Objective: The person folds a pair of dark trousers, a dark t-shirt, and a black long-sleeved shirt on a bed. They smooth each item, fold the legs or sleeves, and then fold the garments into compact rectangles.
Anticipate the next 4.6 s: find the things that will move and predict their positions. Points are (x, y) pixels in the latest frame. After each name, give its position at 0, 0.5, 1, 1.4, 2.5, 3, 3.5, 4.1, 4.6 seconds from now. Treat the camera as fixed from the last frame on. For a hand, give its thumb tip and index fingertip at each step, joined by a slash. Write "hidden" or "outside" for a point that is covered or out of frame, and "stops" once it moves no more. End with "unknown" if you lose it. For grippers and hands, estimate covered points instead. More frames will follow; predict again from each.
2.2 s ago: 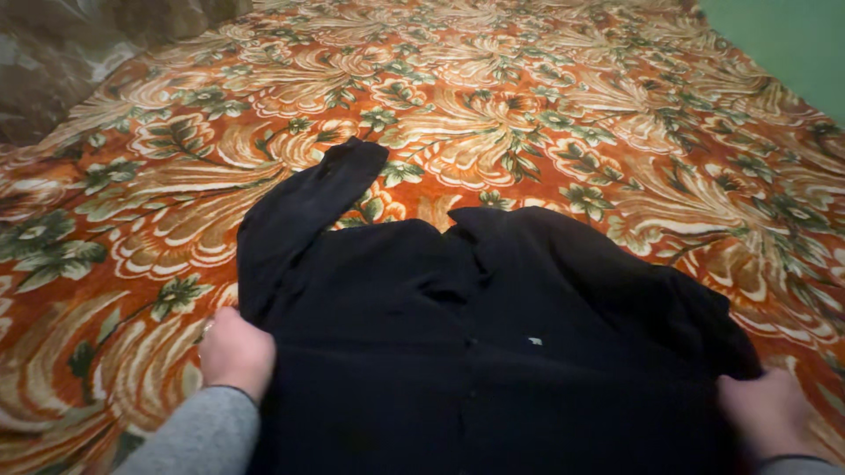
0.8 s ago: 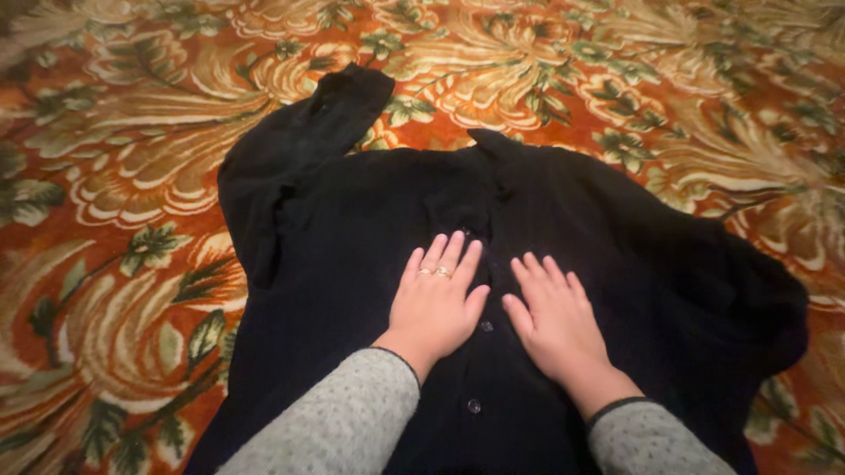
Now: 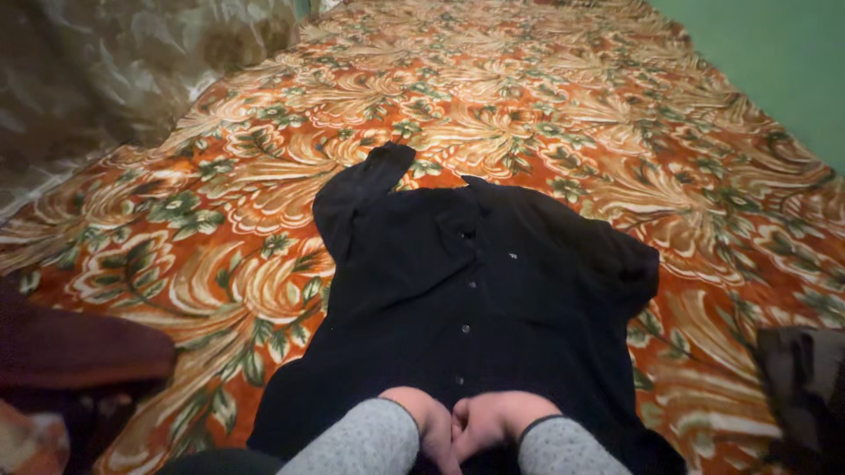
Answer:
black long-sleeved shirt: (465, 336) (468, 347) (471, 326) (474, 312) (493, 297) (563, 289) (557, 304) (553, 280) (393, 210)
left hand: outside/(439, 464) outside (373, 308)/(358, 300) (323, 311)/(312, 311) (367, 236)/(359, 238) (574, 214)/(567, 206) (523, 286)/(520, 266) (478, 224)/(490, 232) (444, 230)/(456, 221)
right hand: (457, 463)/(463, 443) outside (590, 346)/(602, 349) (635, 352)/(652, 341) (373, 344)/(384, 341) (579, 373)/(589, 373) (596, 385)/(623, 390) (635, 310)/(615, 280) (577, 189)/(579, 192)

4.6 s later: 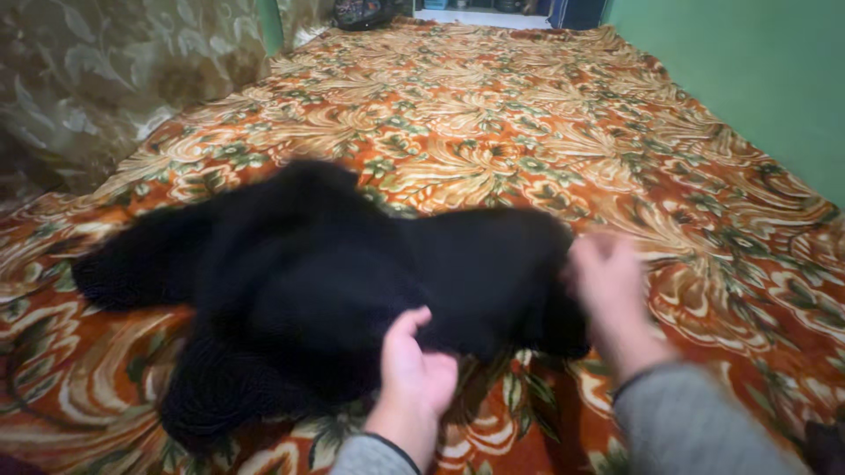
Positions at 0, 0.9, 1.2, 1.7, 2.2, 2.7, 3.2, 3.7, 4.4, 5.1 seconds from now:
black long-sleeved shirt: (357, 290) (412, 338) (408, 201) (413, 334) (409, 362) (404, 383) (419, 382) (407, 391) (406, 376) (397, 364)
left hand: (423, 307)/(437, 291) (282, 305)/(298, 301) (181, 77)/(201, 78) (236, 374)/(234, 357) (193, 414)/(195, 430) (372, 332)/(391, 313) (384, 355)/(410, 331) (396, 348)/(412, 333) (397, 299)/(402, 291) (471, 376)/(475, 339)
right hand: (578, 244)/(580, 245) (634, 392)/(646, 343) (651, 212)/(655, 171) (678, 392)/(670, 361) (641, 433)/(645, 425) (564, 357)/(575, 330) (606, 403)/(597, 405) (580, 332)/(574, 332) (573, 320)/(570, 295) (618, 343)/(611, 360)

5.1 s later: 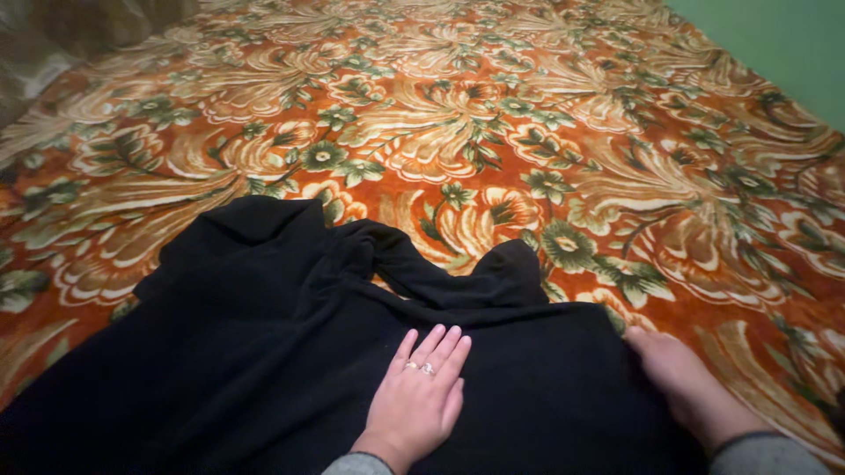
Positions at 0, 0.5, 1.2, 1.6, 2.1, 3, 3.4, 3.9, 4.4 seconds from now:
black long-sleeved shirt: (363, 376) (341, 383) (336, 368) (298, 360) (232, 369) (171, 404) (224, 408) (359, 379) (364, 395)
left hand: (453, 390)/(457, 344) (462, 411)/(466, 358) (332, 388)/(330, 340) (338, 418)/(331, 367) (346, 424)/(340, 369) (328, 401)/(323, 349) (311, 376)/(278, 323) (264, 308)/(231, 334) (235, 348)/(201, 349)
right hand: (620, 332)/(610, 348) (597, 330)/(609, 319) (552, 347)/(563, 316) (314, 260)/(326, 251) (260, 233)/(266, 224) (122, 295)/(125, 273) (445, 183)/(411, 182) (529, 362)/(525, 355) (511, 374)/(499, 346)

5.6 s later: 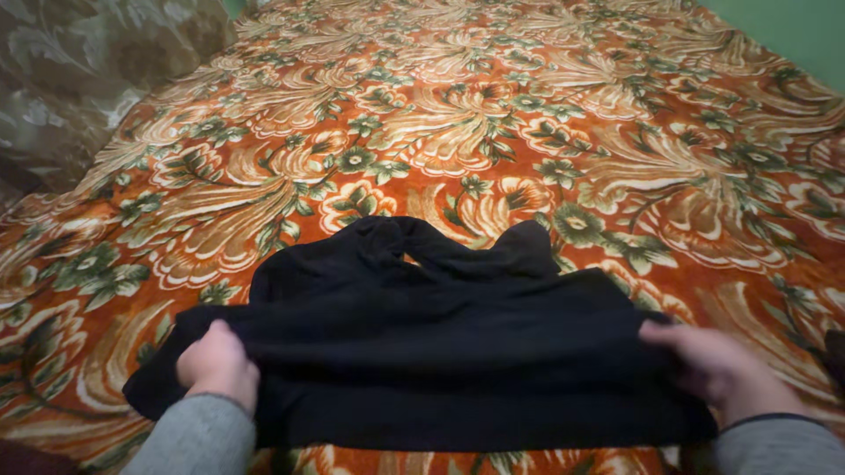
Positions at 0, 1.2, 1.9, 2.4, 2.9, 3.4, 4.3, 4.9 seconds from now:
black long-sleeved shirt: (422, 350) (397, 354) (397, 354) (397, 354) (329, 358) (288, 379) (384, 372) (394, 358)
left hand: (216, 325)/(220, 336) (474, 362)/(478, 332) (290, 345)/(275, 305) (361, 357)/(364, 314) (343, 411)/(350, 360) (335, 416)/(344, 365) (370, 307)/(378, 297) (252, 306)/(261, 285)
right hand: (651, 326)/(645, 330) (479, 341)/(478, 306) (497, 343)/(504, 298) (439, 279)/(443, 277) (340, 202)/(333, 226) (395, 173)/(389, 174) (504, 349)/(529, 301) (625, 259)/(610, 253)

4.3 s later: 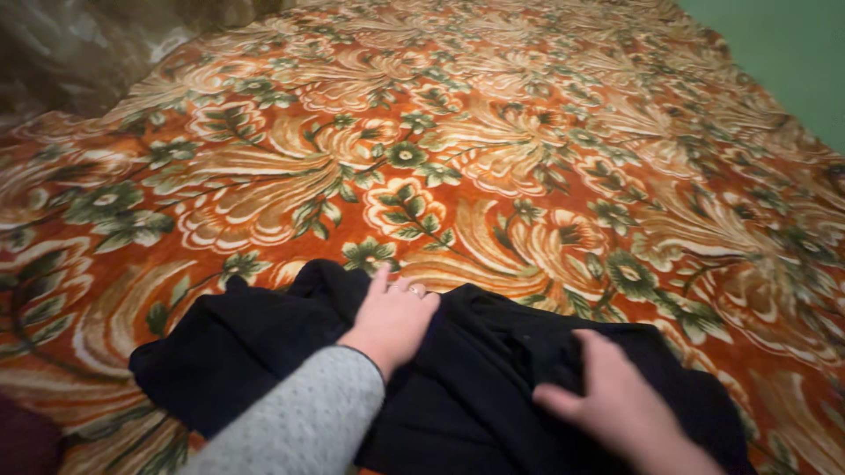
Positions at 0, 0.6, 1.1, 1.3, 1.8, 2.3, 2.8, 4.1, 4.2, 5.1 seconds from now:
black long-sleeved shirt: (436, 383) (470, 375) (450, 392) (440, 383) (454, 394) (451, 389) (454, 381) (425, 383) (423, 385) (455, 377)
left hand: (426, 310)/(434, 300) (321, 288)/(335, 267) (346, 336)/(351, 336) (357, 369)/(362, 368) (461, 361)/(491, 342) (452, 343)/(463, 318) (445, 430)/(454, 416) (496, 412)/(497, 330) (496, 412)/(497, 330) (480, 373)/(451, 311)
right hand: (556, 381)/(586, 337) (707, 316)/(686, 306) (715, 378)/(707, 364) (719, 403)/(718, 390) (717, 390)/(729, 399) (715, 389)/(721, 404) (702, 383)/(713, 393) (692, 377)/(727, 373) (702, 374)/(735, 370) (450, 302)/(456, 292)

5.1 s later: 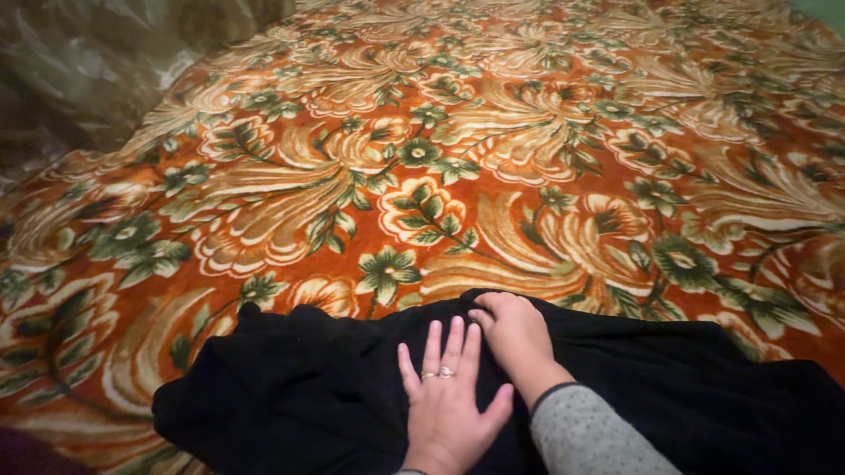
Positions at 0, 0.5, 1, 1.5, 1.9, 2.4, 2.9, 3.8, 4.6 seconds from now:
black long-sleeved shirt: (482, 396) (452, 401) (469, 398) (426, 384) (402, 390) (417, 382) (400, 393) (423, 384) (404, 381)
left hand: (509, 390)/(471, 324) (519, 393)/(488, 325) (642, 450)/(649, 391) (642, 439)/(635, 374) outside/(600, 442) (554, 385)/(564, 371) (558, 366)/(542, 311) (502, 326)/(526, 336) (453, 358)/(445, 317)
right hand: (471, 311)/(478, 298) (753, 390)/(789, 406) (761, 389)/(742, 373) (657, 394)/(643, 330) (558, 399)/(557, 317) (506, 424)/(505, 368) (609, 352)/(610, 341) (491, 400)/(536, 321) (545, 375)/(548, 378)

